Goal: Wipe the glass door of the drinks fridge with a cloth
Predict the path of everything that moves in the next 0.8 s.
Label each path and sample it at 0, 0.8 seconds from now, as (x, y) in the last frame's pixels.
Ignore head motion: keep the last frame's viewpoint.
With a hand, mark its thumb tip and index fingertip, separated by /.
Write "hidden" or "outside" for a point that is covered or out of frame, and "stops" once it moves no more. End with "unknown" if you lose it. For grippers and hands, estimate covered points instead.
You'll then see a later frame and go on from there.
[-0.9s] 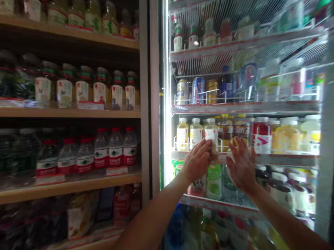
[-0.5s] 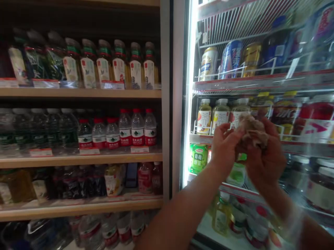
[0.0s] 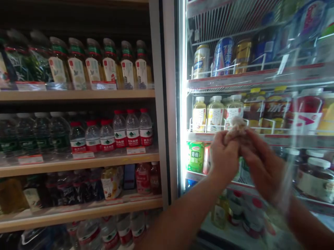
crumpled beige cloth: (236, 130) (265, 92)
left hand: (233, 136)/(229, 136) (228, 114)/(226, 97)
right hand: (249, 149)/(250, 129) (253, 114)/(254, 92)

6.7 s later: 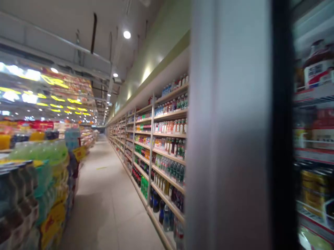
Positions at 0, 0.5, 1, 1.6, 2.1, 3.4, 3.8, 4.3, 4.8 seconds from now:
crumpled beige cloth: hidden (222, 83) (209, 93) (189, 68) (181, 62) (186, 119) (164, 115) (199, 110) (220, 119)

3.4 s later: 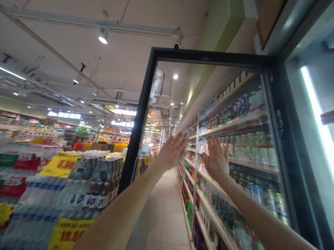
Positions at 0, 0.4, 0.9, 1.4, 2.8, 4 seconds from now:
crumpled beige cloth: (183, 136) (153, 134) (192, 128) (257, 137) (258, 155) (209, 166)
left hand: (180, 146)/(183, 133) (166, 152)/(164, 138) (192, 146)/(193, 128) (190, 153)/(180, 133) (180, 160)/(176, 144) (180, 162)/(177, 146)
right hand: (204, 152)/(207, 138) (204, 153)/(206, 139) (191, 146)/(190, 131) (245, 142)/(245, 134) (244, 164)/(246, 153) (205, 184)/(203, 171)

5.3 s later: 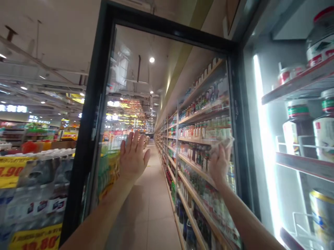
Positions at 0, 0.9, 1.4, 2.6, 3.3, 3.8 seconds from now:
crumpled beige cloth: (222, 147) (207, 138) (210, 124) (171, 122) (188, 131) (195, 131)
left hand: (148, 150)/(144, 135) (147, 150)/(144, 136) (147, 151)/(144, 136) (146, 151)/(143, 137) (179, 130)/(180, 124) (193, 139)/(197, 127)
right hand: (214, 154)/(217, 144) (196, 149)/(199, 137) (201, 135)/(203, 126) (173, 135)/(168, 126) (200, 137)/(209, 123) (202, 138)/(207, 125)

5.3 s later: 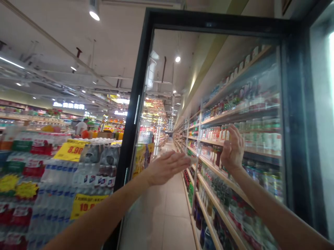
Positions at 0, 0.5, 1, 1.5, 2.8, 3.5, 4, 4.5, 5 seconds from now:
crumpled beige cloth: (187, 160) (190, 154) (224, 146) (205, 122) (165, 120) (198, 131) (201, 122) (192, 115) (171, 128)
left hand: (175, 164)/(189, 159) (179, 166)/(192, 159) (214, 155)/(228, 147) (204, 137)/(213, 124) (168, 133)/(168, 119) (194, 138)/(200, 128) (201, 134)/(205, 123) (192, 129)/(196, 119) (175, 140)/(176, 128)
right hand: (226, 141)/(228, 127) (229, 142)/(229, 127) (248, 148)/(252, 133) (249, 148)/(253, 133) (209, 146)/(213, 131) (207, 146)/(210, 132) stops

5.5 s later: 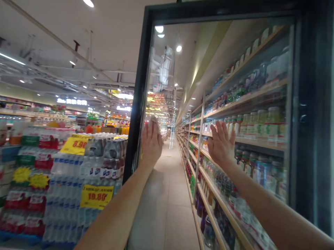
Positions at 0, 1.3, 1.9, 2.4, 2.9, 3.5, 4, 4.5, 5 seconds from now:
crumpled beige cloth: (153, 125) (183, 128) (155, 127) (163, 120) (176, 109) (167, 112) (163, 117) (153, 133) (154, 132)
left hand: (164, 136)/(163, 124) (185, 142)/(188, 129) (166, 138)/(162, 126) (172, 133)/(168, 121) (184, 119)/(180, 106) (175, 123)/(172, 110) (173, 129)/(169, 117) (163, 145)/(157, 132) (164, 144)/(158, 133)

